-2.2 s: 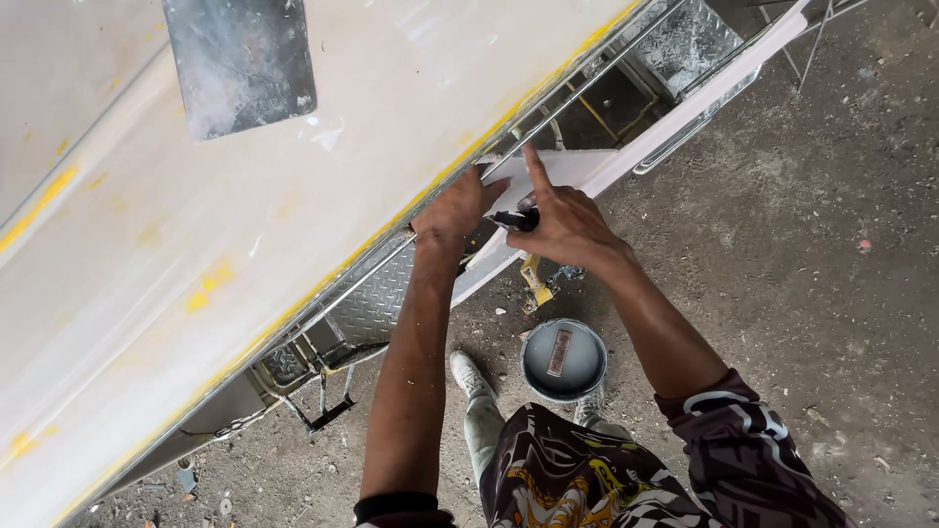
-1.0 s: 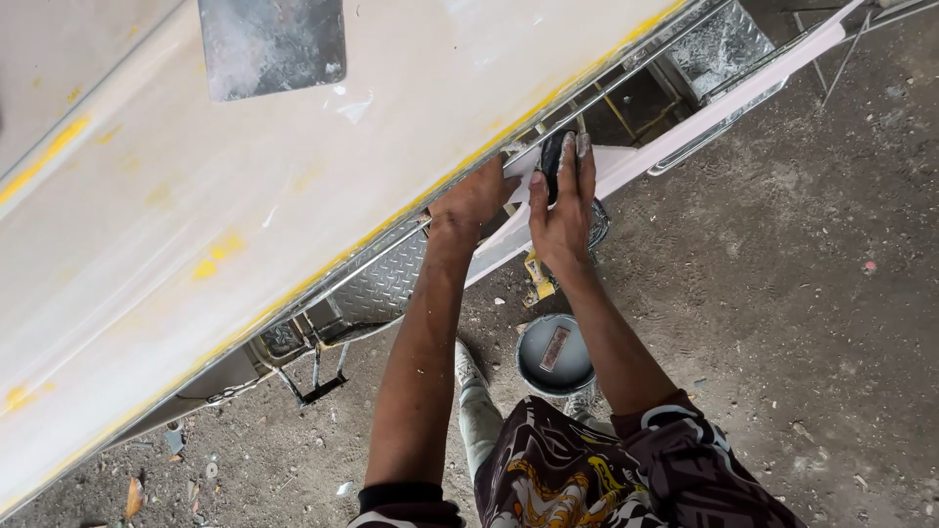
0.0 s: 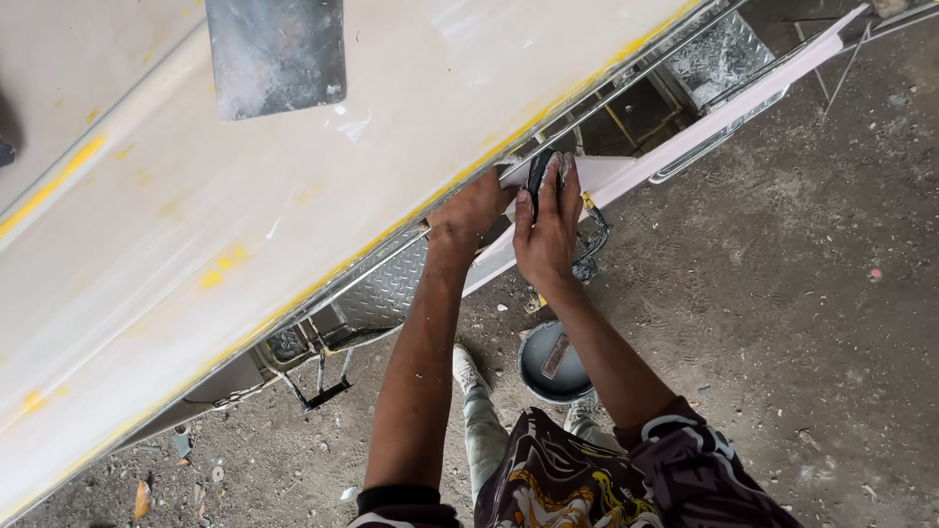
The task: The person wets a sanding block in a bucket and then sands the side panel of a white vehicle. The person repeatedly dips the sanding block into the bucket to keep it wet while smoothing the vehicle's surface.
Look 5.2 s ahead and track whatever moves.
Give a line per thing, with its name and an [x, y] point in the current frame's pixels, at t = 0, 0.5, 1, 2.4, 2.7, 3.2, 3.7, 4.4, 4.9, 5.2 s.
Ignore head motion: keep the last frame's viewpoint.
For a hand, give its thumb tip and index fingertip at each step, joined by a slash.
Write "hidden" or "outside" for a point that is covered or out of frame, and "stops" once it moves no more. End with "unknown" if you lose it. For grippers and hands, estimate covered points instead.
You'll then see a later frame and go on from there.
black sanding block with sandpaper: [541, 176] [587, 148] [537, 171] [557, 174] [531, 189] [574, 156] [542, 167] [547, 160] [559, 174] [541, 178]
left hand: [519, 191]/[490, 149] [517, 189]/[491, 160] [512, 199]/[495, 176] [507, 207]/[491, 170] [506, 203]/[493, 162] [506, 205]/[486, 177] [507, 199]/[490, 173] [507, 202]/[493, 171] stops
right hand: [527, 187]/[563, 153] [573, 161]/[595, 143] [530, 182]/[565, 158] [546, 189]/[575, 171] [535, 200]/[562, 176] [558, 181]/[576, 155] [540, 190]/[557, 157] [542, 181]/[552, 156] [549, 190]/[572, 166] [530, 198]/[558, 170]

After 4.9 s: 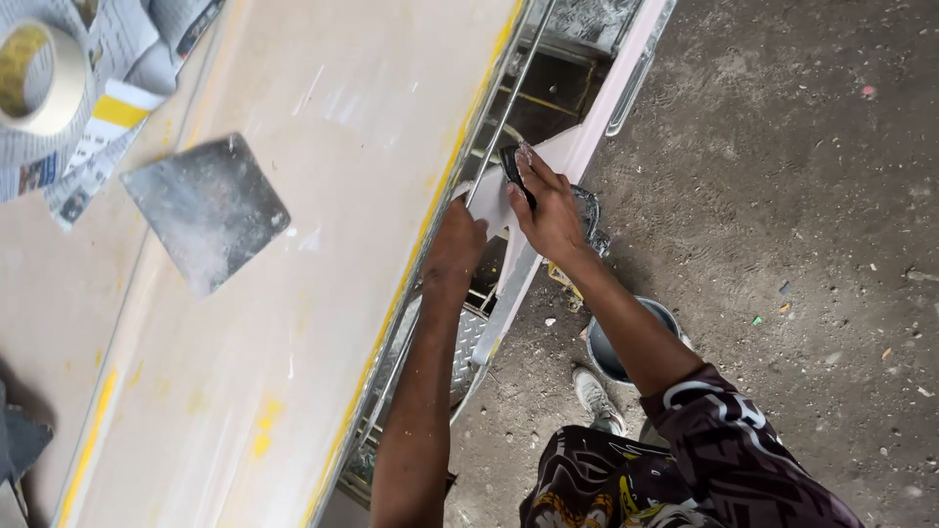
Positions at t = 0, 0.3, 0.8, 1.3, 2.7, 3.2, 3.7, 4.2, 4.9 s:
black sanding block with sandpaper: [514, 167] [498, 179] [536, 140] [535, 196] [526, 174] [501, 197] [535, 164] [596, 260] [625, 360]
left hand: [487, 224]/[454, 197] [489, 217]/[461, 196] [489, 217]/[459, 209] [492, 218]/[459, 200] [493, 170]/[465, 183] [487, 183]/[467, 208] [491, 185]/[467, 187] [485, 192]/[453, 199] [619, 354]/[619, 358]
right hand: [513, 185]/[520, 153] [500, 202]/[510, 164] [531, 169]/[529, 144] [538, 214]/[534, 131] [515, 184]/[537, 159] [488, 221]/[514, 185] [524, 172]/[549, 146] [625, 264]/[612, 251] [629, 368]/[633, 349]

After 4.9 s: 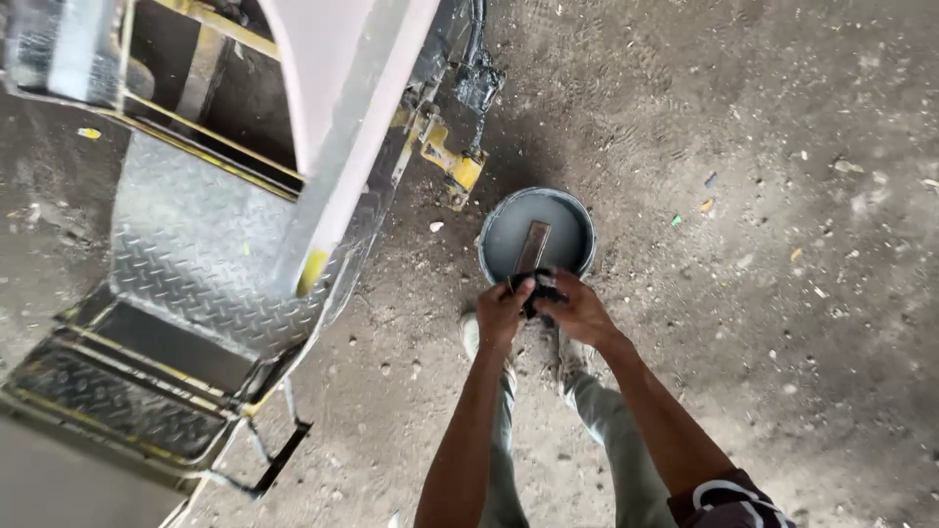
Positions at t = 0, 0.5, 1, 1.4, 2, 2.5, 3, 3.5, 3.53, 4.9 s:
black sanding block with sandpaper: [534, 289] [533, 224] [557, 234] [575, 286] [592, 291] outside outside outside outside outside
left hand: [527, 281]/[525, 285] [517, 237]/[501, 241] [521, 253]/[516, 239] [550, 271]/[573, 268] [588, 339]/[556, 279] unknown
right hand: [540, 302]/[546, 273] [530, 230]/[538, 230] [552, 239]/[559, 230] [583, 276]/[570, 267] [631, 276]/[600, 268] outside outside outside outside outside

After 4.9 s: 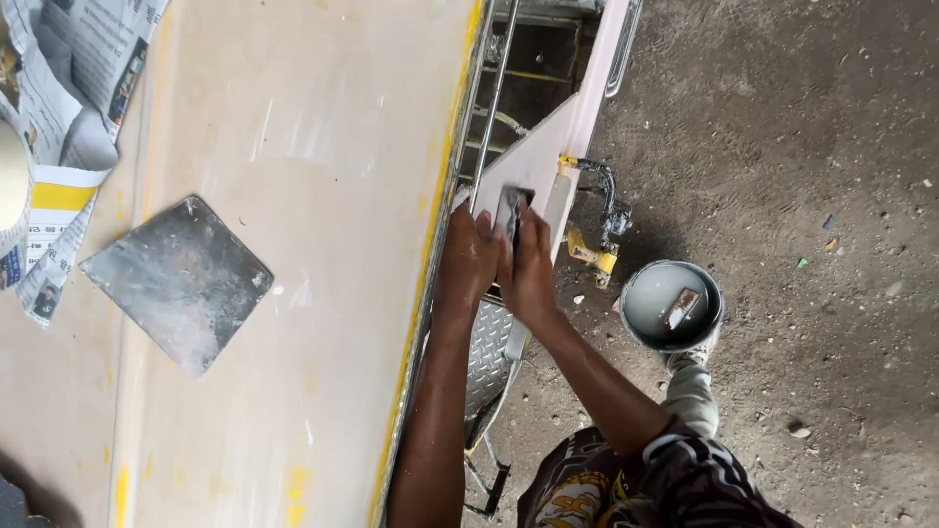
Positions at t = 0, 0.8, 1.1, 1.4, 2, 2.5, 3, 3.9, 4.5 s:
black sanding block with sandpaper: [514, 213] [518, 202] [546, 151] [551, 148] [518, 197] [537, 169] [553, 147] [547, 164] [548, 154]
left hand: [486, 219]/[479, 203] [487, 215]/[482, 199] [487, 218]/[477, 201] [488, 215]/[474, 204] [491, 213]/[480, 215] [494, 212]/[485, 209] stops
right hand: [509, 219]/[531, 186] [517, 208]/[533, 184] [541, 157]/[549, 154] [539, 167]/[549, 157] [514, 208]/[537, 171] [527, 190]/[546, 154] [537, 172]/[555, 143] [535, 183]/[564, 157] [540, 186]/[550, 160]

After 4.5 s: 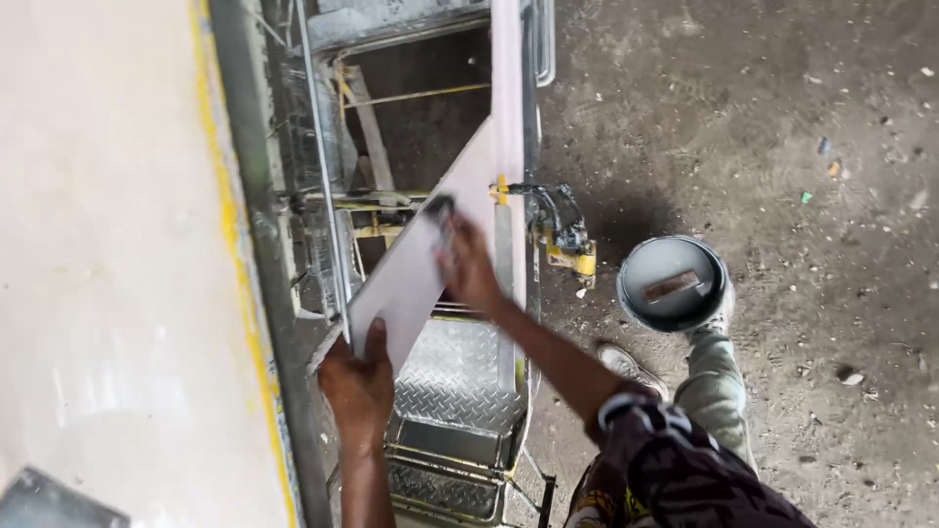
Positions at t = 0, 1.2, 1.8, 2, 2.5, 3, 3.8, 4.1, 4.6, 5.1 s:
black sanding block with sandpaper: [440, 219] [434, 233] [448, 197] [417, 271] [442, 209] [463, 178] [457, 182] [439, 235] [457, 187] [430, 228]
right hand: [441, 254]/[446, 222] [432, 259]/[439, 219] [436, 215]/[454, 186] [422, 292]/[430, 248] [439, 238]/[444, 213] [454, 197]/[470, 188] [448, 205]/[457, 200] [438, 256]/[448, 219] [449, 209]/[462, 188] [431, 243]/[443, 229]

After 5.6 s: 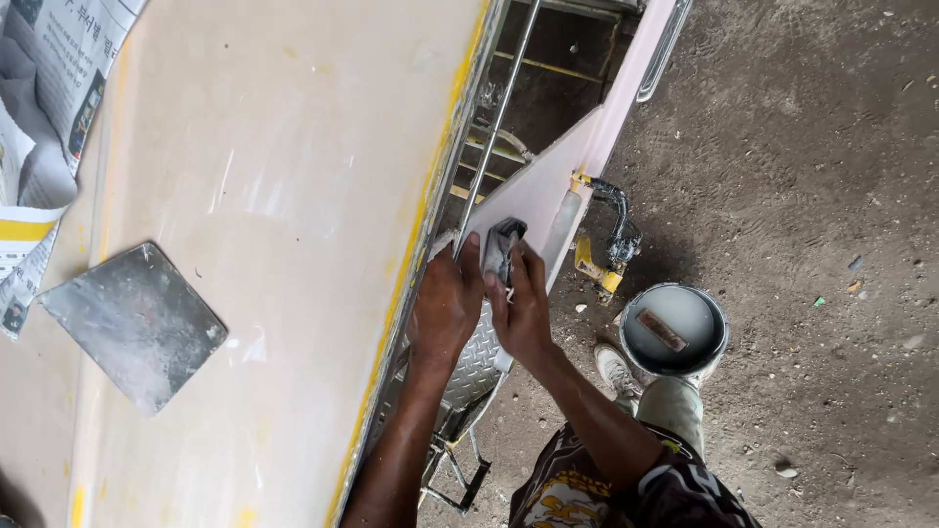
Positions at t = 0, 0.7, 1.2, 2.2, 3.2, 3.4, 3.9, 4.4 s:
black sanding block with sandpaper: [503, 246] [506, 230] [509, 228] [558, 172] [526, 203] [541, 184] [499, 230] [537, 191]
right hand: [505, 254]/[529, 217] [506, 235]/[532, 193] [508, 242]/[535, 201] [539, 196]/[561, 168] [520, 220]/[542, 188] [538, 193]/[554, 178] [511, 226]/[538, 195] [523, 210]/[546, 183]

